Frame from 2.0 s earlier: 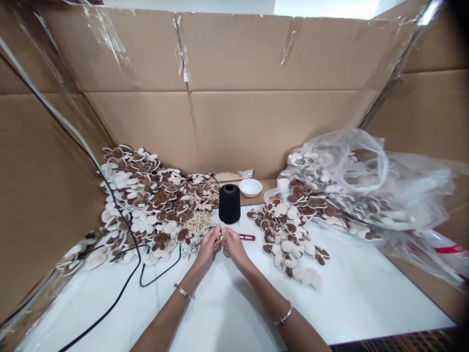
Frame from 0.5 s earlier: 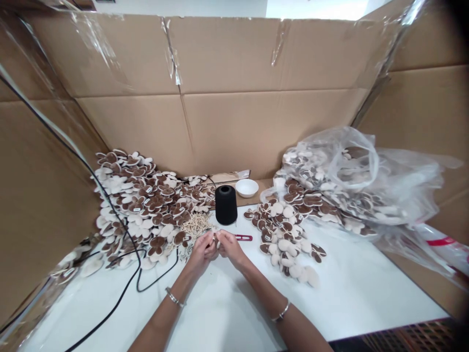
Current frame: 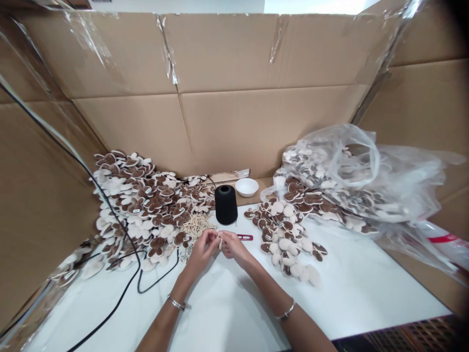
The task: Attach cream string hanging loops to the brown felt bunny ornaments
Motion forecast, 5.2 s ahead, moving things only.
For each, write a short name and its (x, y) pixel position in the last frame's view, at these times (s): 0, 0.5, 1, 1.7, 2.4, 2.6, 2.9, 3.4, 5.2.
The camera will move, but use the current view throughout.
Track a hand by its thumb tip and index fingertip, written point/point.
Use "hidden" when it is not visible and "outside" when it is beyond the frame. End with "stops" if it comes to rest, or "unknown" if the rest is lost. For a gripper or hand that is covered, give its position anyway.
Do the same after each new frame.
brown and cream felt ornament: (220, 242) (216, 247) (214, 250) (219, 236) (220, 236) (218, 239) (213, 238) (216, 240) (208, 237)
red thread snips: (244, 237) (244, 237) (244, 237) (244, 237) (244, 237) (230, 238) (234, 236) (230, 230) hidden
left hand: (219, 239)/(218, 237) (216, 241)/(214, 248) (212, 233)/(211, 238) (188, 240)/(187, 243) (216, 231)/(214, 238) (217, 230)/(214, 228) (212, 230)/(207, 227) (214, 231)/(215, 232) (210, 240)/(212, 238)
right hand: (217, 230)/(221, 239) (214, 236)/(219, 246) (215, 235)/(216, 247) (221, 233)/(221, 236) (218, 236)/(219, 237) (231, 233)/(230, 229) (243, 242)/(237, 234) (221, 235)/(225, 239) unknown

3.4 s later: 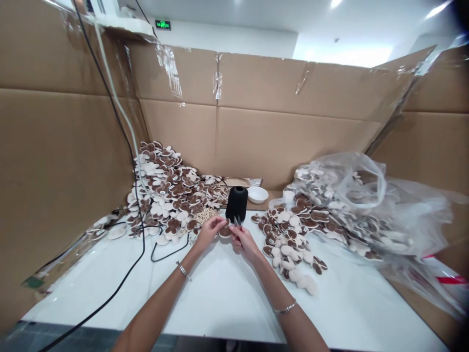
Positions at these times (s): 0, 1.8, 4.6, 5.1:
red thread snips: (239, 225) hidden hidden (228, 230)
left hand: (225, 222)/(225, 224) (219, 231)/(221, 229) stops

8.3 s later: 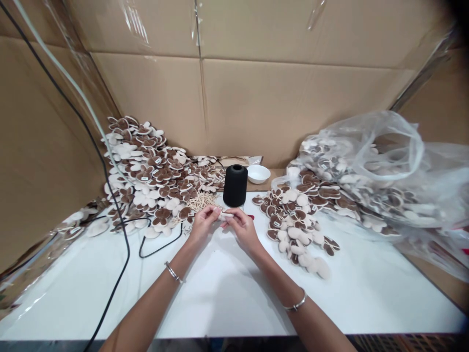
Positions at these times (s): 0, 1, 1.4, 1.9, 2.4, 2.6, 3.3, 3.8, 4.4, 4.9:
red thread snips: (249, 216) (249, 216) (249, 216) (249, 216) (249, 216) (249, 216) (240, 215) (239, 216) (239, 214) (243, 211)
left hand: (220, 209)/(219, 215) (223, 212)/(223, 212) (223, 215)/(225, 214) (226, 213)/(223, 207) (224, 212)/(217, 209) (223, 212)/(218, 210) (220, 208)/(220, 209) (225, 214)/(225, 208) stops
right hand: (227, 217)/(226, 214) (230, 214)/(229, 217) (228, 214)/(229, 217) (227, 217)/(230, 223) (226, 224)/(230, 226) (225, 224)/(230, 227) (237, 215)/(234, 213) (247, 225)/(241, 218) (231, 213)/(235, 214) (234, 219)/(236, 212)

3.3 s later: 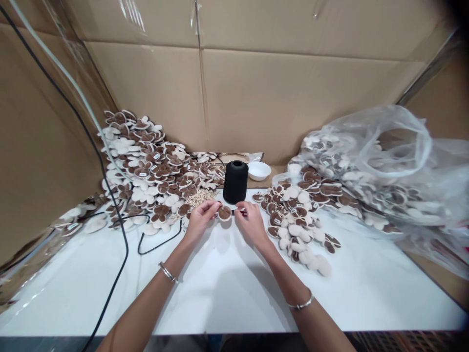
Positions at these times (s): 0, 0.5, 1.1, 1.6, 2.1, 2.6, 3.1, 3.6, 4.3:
left hand: (220, 205)/(220, 206) (224, 211)/(225, 205) (225, 212)/(225, 210) (228, 212)/(227, 215) (227, 211)/(225, 217) (224, 207)/(221, 213) (228, 212)/(229, 209) (223, 209)/(222, 212) (222, 207)/(222, 203)
right hand: (237, 212)/(234, 210) (247, 222)/(241, 215) (231, 210)/(235, 212) (234, 216)/(236, 209) (233, 217)/(235, 210) (229, 211)/(233, 215) (232, 212)/(237, 218) (229, 210)/(231, 213) (233, 208)/(233, 215)

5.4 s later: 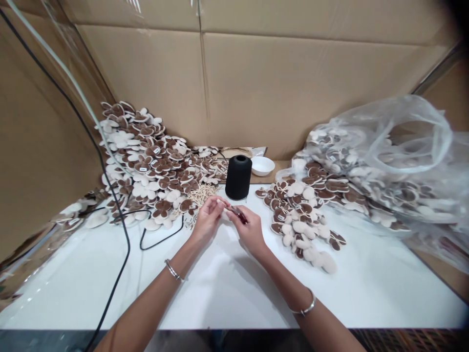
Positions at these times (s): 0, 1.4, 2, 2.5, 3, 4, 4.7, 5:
brown and cream felt ornament: (221, 208) (218, 212) (214, 216) (216, 216) (216, 214) (216, 215) (218, 212) (225, 212)
red thread snips: (237, 213) (231, 215) (228, 220) (228, 221) (229, 217) (234, 217) (230, 211) (231, 211)
left hand: (224, 203)/(223, 202) (218, 205)/(216, 204) (213, 203)/(219, 209) (214, 204)/(220, 210) (214, 206)/(218, 209) (213, 207)/(219, 206) (215, 205)/(219, 199) (220, 205)/(225, 200)
right hand: (229, 214)/(226, 213) (224, 219)/(225, 226) (221, 225)/(218, 231) (221, 225)/(218, 232) (223, 222)/(226, 233) (223, 221)/(227, 232) (228, 221)/(227, 212) (226, 219)/(225, 214)

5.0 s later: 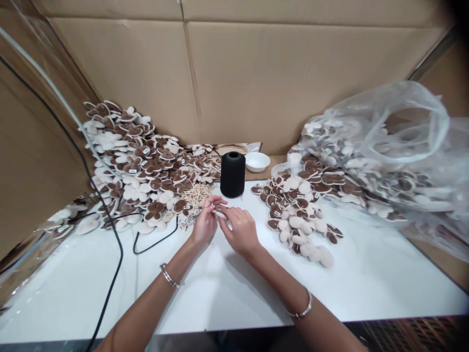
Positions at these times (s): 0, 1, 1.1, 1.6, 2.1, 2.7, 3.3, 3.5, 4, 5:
brown and cream felt ornament: (219, 211) (232, 203) (229, 209) (225, 211) (227, 214) (229, 218) (240, 206) (235, 208) (229, 209) (220, 219)
left hand: (214, 204)/(219, 198) (220, 206)/(221, 209) (221, 206)/(221, 209) (221, 205)/(221, 207) (223, 206)/(221, 209) (225, 209)/(224, 210) (222, 211)/(220, 209) (227, 212)/(227, 215) (226, 214)/(224, 212) (222, 214)/(216, 219)
right hand: (221, 218)/(220, 213) (235, 206)/(235, 209) (231, 211)/(231, 215) (228, 207)/(225, 213) (229, 205)/(228, 214) (228, 206)/(227, 218) (239, 197)/(237, 203) (236, 199)/(232, 206) unknown

